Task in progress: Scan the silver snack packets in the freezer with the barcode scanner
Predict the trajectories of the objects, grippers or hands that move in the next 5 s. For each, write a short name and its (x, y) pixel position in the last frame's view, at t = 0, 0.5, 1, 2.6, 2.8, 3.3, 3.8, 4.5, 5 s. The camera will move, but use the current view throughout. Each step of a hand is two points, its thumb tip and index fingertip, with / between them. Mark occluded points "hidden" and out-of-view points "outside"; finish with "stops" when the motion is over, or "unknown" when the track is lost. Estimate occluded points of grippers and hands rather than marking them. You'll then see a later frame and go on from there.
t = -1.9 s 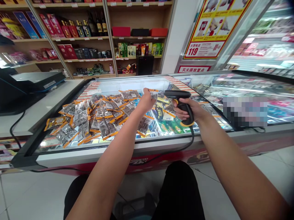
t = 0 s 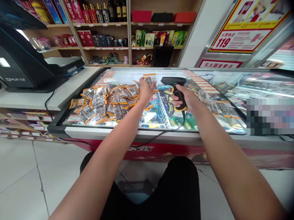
black and yellow barcode scanner: (177, 90) (176, 92) (200, 78) hidden (179, 96) (179, 97) (195, 83) (194, 83) (189, 87)
silver snack packet with orange edges: (150, 82) (157, 88) (164, 94) hidden hidden hidden hidden hidden hidden
silver snack packet with orange edges: hidden hidden (144, 85) (151, 88) (151, 92) (150, 94) (164, 97) hidden hidden
right hand: (174, 83)/(174, 89) (173, 88)/(173, 94) (205, 73)/(195, 79) unknown

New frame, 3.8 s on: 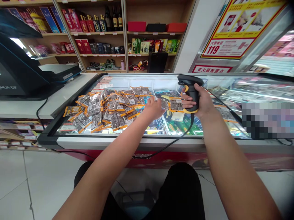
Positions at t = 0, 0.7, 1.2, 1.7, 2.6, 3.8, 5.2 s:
black and yellow barcode scanner: (192, 90) (191, 90) (186, 93) (179, 97) (189, 91) (183, 95) (186, 92)
silver snack packet with orange edges: (142, 92) (142, 92) (142, 91) (148, 85) (173, 107) hidden hidden
silver snack packet with orange edges: hidden hidden hidden hidden (146, 91) (156, 88) hidden
left hand: (164, 108)/(160, 99) (159, 97)/(154, 91) (139, 93)/(141, 92) (145, 89)/(148, 85) (180, 111)/(176, 102) (154, 91)/(154, 86) (144, 101)/(142, 99)
right hand: (191, 84)/(185, 91) (191, 84)/(183, 90) (184, 87)/(180, 96) (178, 92)/(173, 100) (189, 82)/(183, 90) (181, 89)/(177, 96) (185, 87)/(180, 94)

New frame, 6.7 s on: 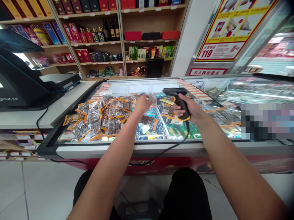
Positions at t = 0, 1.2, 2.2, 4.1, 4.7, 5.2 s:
silver snack packet with orange edges: (151, 100) (165, 103) hidden hidden hidden hidden
silver snack packet with orange edges: (149, 122) (141, 93) (157, 103) hidden hidden hidden
silver snack packet with orange edges: hidden hidden (137, 97) (152, 101) (161, 105) hidden
left hand: (151, 101)/(148, 98) (144, 93)/(141, 92) (161, 112)/(159, 108) (153, 104)/(150, 97) (159, 107)/(157, 105) (137, 102)/(137, 99)

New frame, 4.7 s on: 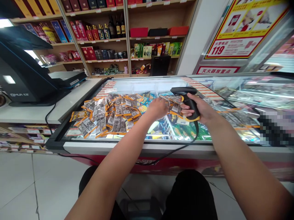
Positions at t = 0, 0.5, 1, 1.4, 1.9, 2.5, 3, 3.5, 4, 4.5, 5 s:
black and yellow barcode scanner: (188, 100) (188, 100) (188, 100) (188, 100) (187, 100) (185, 103) (185, 103) (187, 101) (188, 101) (188, 101) (183, 106)
silver snack packet with orange edges: (136, 99) (138, 98) (150, 89) (150, 94) (152, 90) (152, 90) (153, 90) (154, 95) (164, 105) hidden hidden
silver snack packet with orange edges: hidden hidden (160, 121) (160, 121) (160, 121) (160, 121) (160, 121) (160, 121) (160, 121) (161, 123) (152, 96)
left hand: (165, 107)/(163, 104) (143, 100)/(143, 97) (146, 87)/(153, 89) (141, 82)/(155, 89) (151, 79)/(156, 87) (149, 82)/(156, 88) (150, 83)/(155, 90) (160, 93)/(158, 95) (165, 108)/(163, 107) (165, 117)/(154, 110) (151, 91)/(151, 88)
right hand: (182, 94)/(185, 103) (182, 95)/(183, 102) (183, 93)/(185, 101) (182, 94)/(186, 102) (183, 94)/(183, 102) (181, 97)/(179, 106) (182, 99)/(181, 109) (182, 95)/(185, 104) (183, 94)/(186, 102) (183, 94)/(183, 101) (178, 101)/(183, 110)

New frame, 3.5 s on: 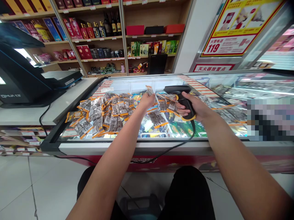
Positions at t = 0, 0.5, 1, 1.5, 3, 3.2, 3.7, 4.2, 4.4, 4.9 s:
black and yellow barcode scanner: (183, 98) (184, 98) (185, 98) (179, 104) (184, 99) (183, 99) (184, 99) (171, 93) (165, 95) (169, 99)
silver snack packet with orange edges: (151, 93) (161, 103) hidden hidden hidden hidden hidden hidden hidden hidden
silver snack packet with orange edges: (157, 119) (157, 119) (158, 121) (149, 95) (150, 99) (155, 103) hidden hidden hidden hidden
silver snack packet with orange edges: hidden hidden hidden hidden hidden hidden hidden (122, 100) (122, 98) (136, 99)
left hand: (156, 91)/(155, 93) (162, 106)/(160, 105) (162, 116)/(151, 108) (148, 89)/(148, 87) (151, 100)/(146, 94) (159, 108)/(153, 103) (161, 104)/(158, 96) (123, 99)/(123, 95) (123, 99)/(124, 94) (133, 106)/(138, 92)
right hand: (179, 93)/(181, 102) (179, 92)/(182, 100) (179, 92)/(179, 99) (174, 99)/(179, 108) (178, 93)/(181, 102) (177, 93)/(182, 102) (177, 93)/(181, 102) (167, 92)/(165, 95) (160, 95)/(161, 97) (161, 99)/(168, 105)

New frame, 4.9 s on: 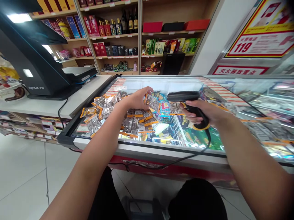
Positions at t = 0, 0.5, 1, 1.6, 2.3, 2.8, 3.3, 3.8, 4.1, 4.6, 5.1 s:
black and yellow barcode scanner: (191, 105) (196, 111) (208, 95) (218, 91) (215, 91) (211, 93) (202, 101) (193, 109) (212, 93) (207, 95) (200, 103)
silver snack packet with orange edges: (151, 101) (155, 109) (155, 100) (183, 112) (189, 109) hidden hidden hidden hidden hidden hidden
silver snack packet with orange edges: hidden hidden hidden hidden hidden (139, 105) (143, 99) (147, 100) (163, 94) (179, 115) hidden
left hand: (147, 107)/(154, 94) (147, 110)/(156, 100) (154, 107)/(154, 102) (190, 118)/(174, 109) (192, 114)/(184, 103) (149, 107)/(142, 102) (146, 98)/(145, 94) (148, 94)/(148, 89) (155, 88)/(159, 85) (183, 120)/(179, 112) (140, 118)/(149, 111)
right hand: (181, 104)/(188, 111) (188, 112)/(191, 118) (200, 90)/(199, 98) (216, 84)/(209, 91) (213, 86)/(206, 91) (208, 88)/(203, 93) unknown

